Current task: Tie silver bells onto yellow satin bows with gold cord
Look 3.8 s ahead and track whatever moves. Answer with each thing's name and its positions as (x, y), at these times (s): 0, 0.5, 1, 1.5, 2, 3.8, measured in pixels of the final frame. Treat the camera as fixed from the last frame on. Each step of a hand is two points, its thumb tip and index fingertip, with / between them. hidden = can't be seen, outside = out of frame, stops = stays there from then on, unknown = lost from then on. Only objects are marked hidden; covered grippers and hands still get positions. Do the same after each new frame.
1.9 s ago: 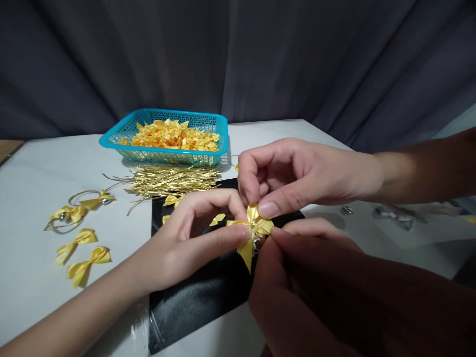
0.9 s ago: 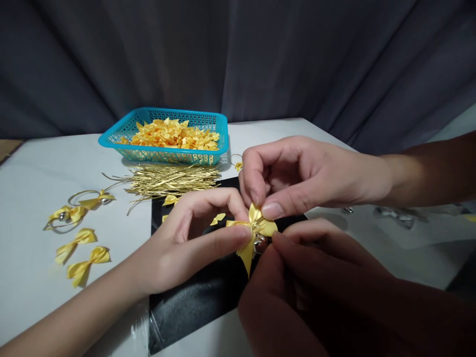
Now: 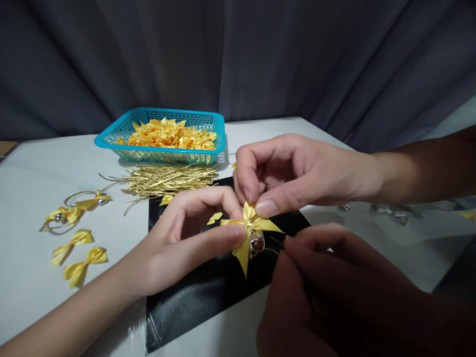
yellow satin bow with silver bell: (248, 226) (250, 226) (248, 225) (248, 222) (250, 220) (250, 214)
right hand: (260, 217)/(259, 200) (264, 219)/(262, 198) (268, 217)/(264, 197) (270, 218)/(265, 198) (271, 219)/(267, 197) (262, 209)/(265, 192)

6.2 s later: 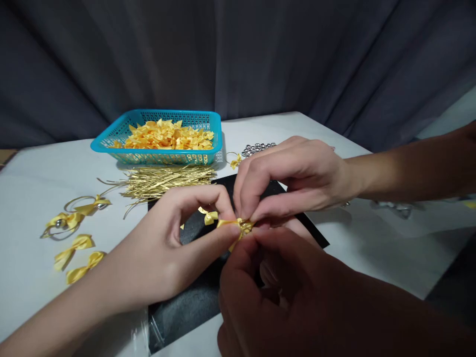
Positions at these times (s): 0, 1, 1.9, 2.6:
yellow satin bow with silver bell: (242, 227) (236, 230) (237, 248) (230, 249)
left hand: (245, 227)/(230, 231) (234, 226)/(218, 242) (235, 236)/(221, 255) (232, 239)/(214, 256)
right hand: (261, 223)/(250, 221) (264, 210)/(257, 223) (245, 218)/(244, 232) (236, 223)/(235, 238)

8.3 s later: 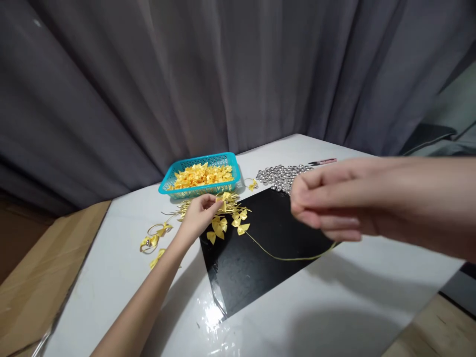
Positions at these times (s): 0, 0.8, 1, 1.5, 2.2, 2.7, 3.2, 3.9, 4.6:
yellow satin bow with silver bell: (225, 202) (242, 204) (243, 205) (250, 212) (253, 216) (253, 216) (255, 215) stops
thin gold cord: (286, 259) (264, 249) (266, 252) (271, 253) (272, 249) (264, 240) (269, 246) (268, 247) (271, 249)
left hand: (224, 199)/(223, 199) (243, 206)/(237, 214) (246, 208)/(238, 215) (253, 213)/(249, 226) (252, 217)/(247, 232) (254, 217)/(246, 228) (254, 218)/(248, 231) (256, 218)/(250, 236) (260, 221)/(257, 233)

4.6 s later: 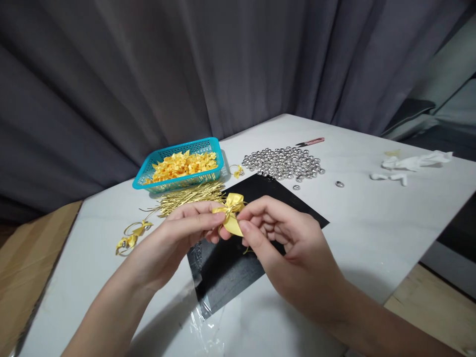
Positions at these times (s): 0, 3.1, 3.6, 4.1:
yellow satin bow with silver bell: (231, 211) (185, 181) (227, 219) (250, 277)
thin gold cord: (246, 250) (236, 254) (295, 98) (280, 144)
left hand: (232, 216)/(228, 233) (185, 184)/(179, 195) (226, 219)/(219, 230) (243, 273)/(238, 282)

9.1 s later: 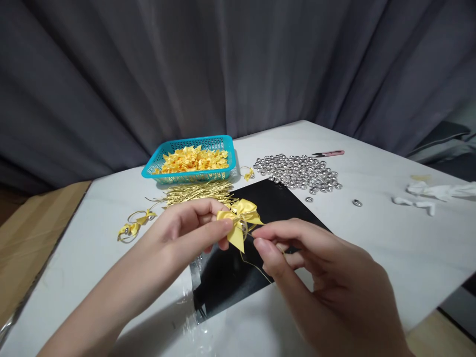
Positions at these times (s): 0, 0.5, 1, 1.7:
left hand: (239, 219)/(228, 242) (240, 221)/(232, 242) (241, 222)/(237, 237) (245, 225)/(238, 247)
right hand: (261, 240)/(254, 246) (259, 235)/(250, 245) (258, 236)/(250, 245) (251, 236)/(247, 244)

